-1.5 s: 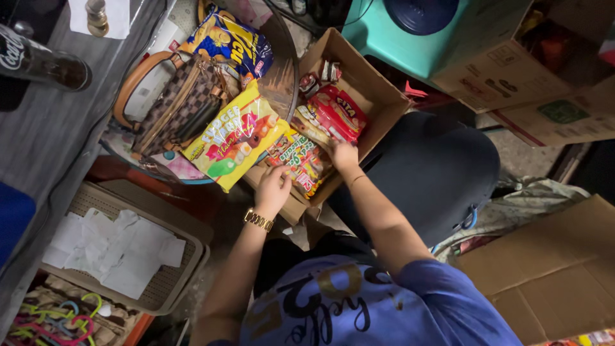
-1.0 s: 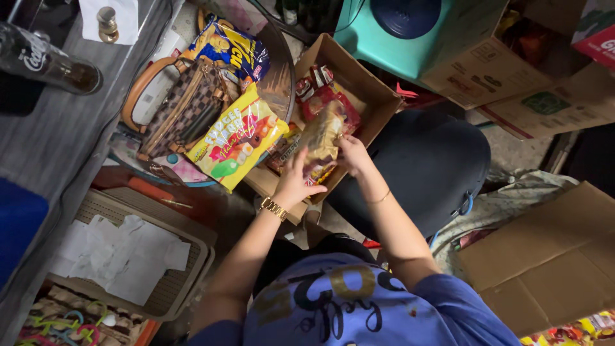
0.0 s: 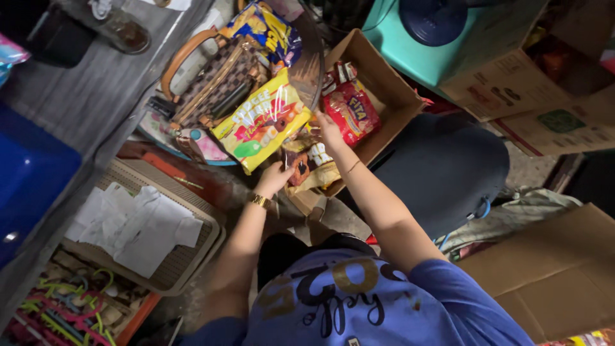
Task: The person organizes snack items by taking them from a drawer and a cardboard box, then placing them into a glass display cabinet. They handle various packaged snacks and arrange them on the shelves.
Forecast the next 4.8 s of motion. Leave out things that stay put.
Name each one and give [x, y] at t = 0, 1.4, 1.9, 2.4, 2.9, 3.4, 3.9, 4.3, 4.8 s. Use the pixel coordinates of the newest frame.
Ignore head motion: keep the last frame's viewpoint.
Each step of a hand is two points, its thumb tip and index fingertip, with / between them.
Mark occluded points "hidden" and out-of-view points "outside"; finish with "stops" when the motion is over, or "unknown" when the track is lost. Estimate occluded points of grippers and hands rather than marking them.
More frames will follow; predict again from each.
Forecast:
gold snack multipack: [313, 163] [323, 154] [323, 154] [323, 154] [323, 154] hidden hidden hidden hidden
yellow multipack of assorted snack bars: [261, 122] [238, 147] [241, 168] [211, 221] outside outside outside outside outside
left hand: [294, 168]/[289, 162] [223, 138]/[219, 140] [235, 165]/[229, 166] [198, 225]/[198, 226] outside outside outside outside outside
right hand: [319, 113]/[314, 115] [246, 152]/[244, 143] [246, 182]/[238, 155] [209, 236]/[205, 218] outside outside outside outside outside

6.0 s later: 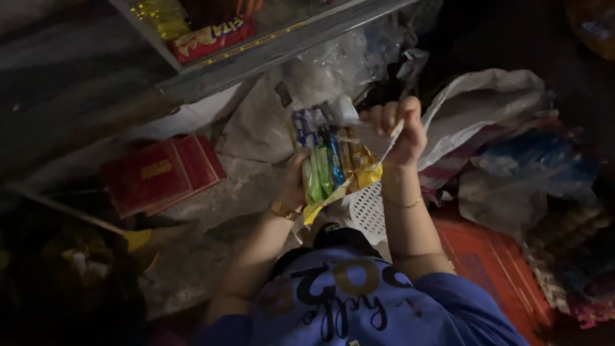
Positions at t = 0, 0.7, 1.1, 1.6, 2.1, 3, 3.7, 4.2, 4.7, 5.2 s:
yellow multipack of assorted snack bars: [332, 159] [333, 120] [370, 69] [396, 51] [366, 66] [496, 10] outside outside outside outside
green snack bar: [311, 178] [316, 143] [351, 95] [379, 78] [347, 92] [461, 35] outside outside outside outside
green snack bar: [324, 171] [331, 135] [368, 81] [398, 59] [365, 73] [483, 27] outside outside outside outside
purple snack bars: [306, 128] [315, 77] [340, 34] [366, 21] [330, 39] outside outside outside outside outside
sliding glass cabinet door: hidden outside outside outside outside [201, 26] stops
left hand: [309, 147]/[327, 145] [315, 109]/[329, 102] [345, 58]/[353, 54] [375, 43]/[383, 39] [340, 59]/[351, 52] outside outside outside outside outside
right hand: [414, 114]/[402, 120] [380, 96]/[387, 92] outside outside [353, 6]/outside [528, 39]/[535, 6] outside outside outside outside

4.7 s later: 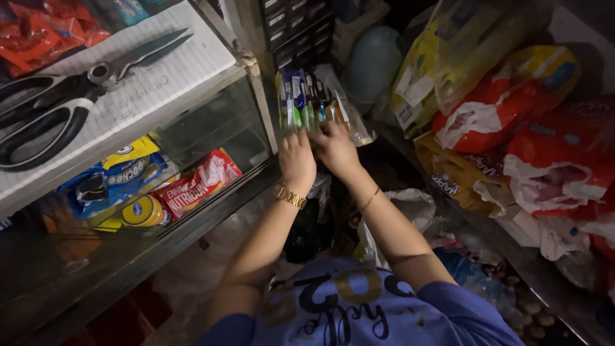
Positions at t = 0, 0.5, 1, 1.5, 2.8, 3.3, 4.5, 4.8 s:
yellow multipack of assorted snack bars: [317, 106] [316, 117] [316, 117] [316, 117] [317, 125] [322, 112] stops
green snack bar: [295, 117] [310, 130] [234, 175] [227, 110] stops
green snack bar: [309, 117] [339, 125] [306, 170] [262, 180] [239, 105] stops
purple snack bars: [293, 88] [289, 102] [289, 102] [289, 102] [289, 102] [292, 98] [287, 92] [288, 97]
left hand: [307, 148]/[301, 128] [306, 154]/[299, 144] [234, 194]/[224, 187] [238, 152]/[231, 142] [250, 159]/[239, 145] [327, 152]/[323, 128] [317, 142]/[291, 115] [319, 135]/[294, 113]
right hand: [315, 146]/[309, 131] [359, 124]/[354, 122] [322, 173]/[322, 161] [275, 197]/[271, 185] [347, 135]/[345, 117] [332, 139]/[340, 114] [309, 95]/[310, 89] [310, 90]/[312, 85]

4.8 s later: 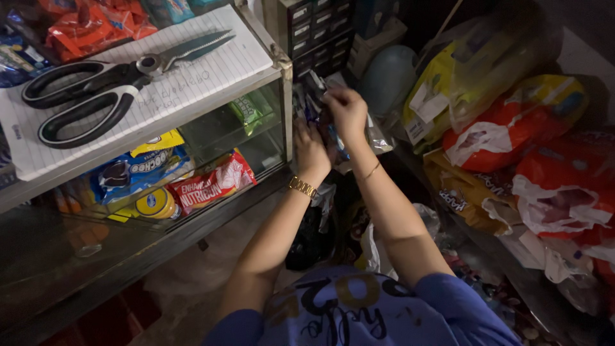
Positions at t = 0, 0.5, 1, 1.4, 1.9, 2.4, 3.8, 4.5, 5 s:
brown and yellow snack bar: hidden [313, 118] [314, 118] [315, 137] [291, 167] [262, 193] [230, 120] [231, 122] [221, 121]
brown and yellow snack bar: [319, 86] [318, 103] [333, 116] [331, 127] [352, 144] [275, 178] [233, 119] stops
left hand: [330, 143]/[308, 120] [326, 136]/[302, 112] [322, 146]/[314, 124] [326, 159]/[309, 138] [281, 180]/[276, 166] [270, 209]/[254, 188] [224, 136]/[223, 138] [225, 126]/[210, 109] [246, 173]/[241, 153]
right hand: [327, 98]/[329, 94] [328, 120]/[330, 114] [332, 145]/[329, 131] [337, 143]/[340, 138] [368, 170]/[367, 169] [296, 202]/[296, 198] [235, 156]/[225, 150] [226, 138]/[216, 123] [270, 193]/[264, 186]

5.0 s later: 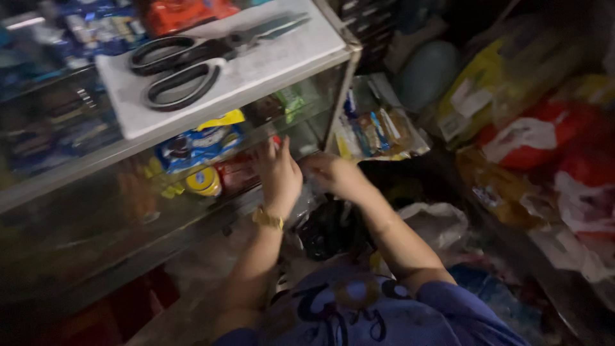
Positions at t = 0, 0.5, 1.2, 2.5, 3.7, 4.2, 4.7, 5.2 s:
yellow multipack of assorted snack bars: [375, 123] [378, 115] [377, 110] [380, 120] stops
purple snack bars: [350, 102] [349, 103] [349, 99] [389, 125] [278, 158] [251, 130] hidden hidden
left hand: [289, 157]/[286, 137] [381, 149]/[377, 130] [362, 139]/[362, 124] [387, 150]/[350, 111] [293, 174]/[255, 154] [256, 135]/[254, 128] stops
right hand: [311, 177]/[306, 169] [406, 134]/[406, 123] [363, 120]/[365, 108] [411, 135]/[408, 119] [299, 164]/[302, 153] [253, 123]/[254, 113] [270, 129]/[273, 131] [273, 145]/[275, 136]

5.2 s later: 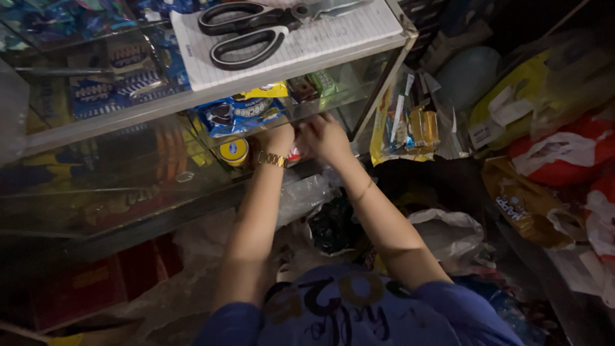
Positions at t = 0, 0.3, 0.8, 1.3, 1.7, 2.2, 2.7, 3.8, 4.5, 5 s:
yellow multipack of assorted snack bars: [411, 117] [411, 117] [411, 117] [417, 116] [408, 113] [401, 110] [394, 102] [400, 107] stops
dark brown snack bar: hidden hidden hidden [435, 91] [425, 94] [427, 92] [429, 95] [329, 111] hidden hidden
left hand: [284, 114]/[283, 110] [272, 113]/[272, 109] [317, 145]/[319, 130] [434, 157]/[440, 141] [412, 154]/[419, 131] [408, 141]/[414, 120] [409, 115]/[408, 99] [300, 144]/[283, 124] [343, 159]/[347, 146] [397, 143]/[404, 128]
right hand: [305, 127]/[307, 119] [303, 146]/[305, 129] [334, 164]/[334, 150] [449, 135]/[459, 115] [427, 104]/[432, 101] [422, 102]/[434, 93] [429, 106]/[440, 92] [325, 128]/[323, 116] [357, 166]/[351, 153] [393, 126]/[399, 116]

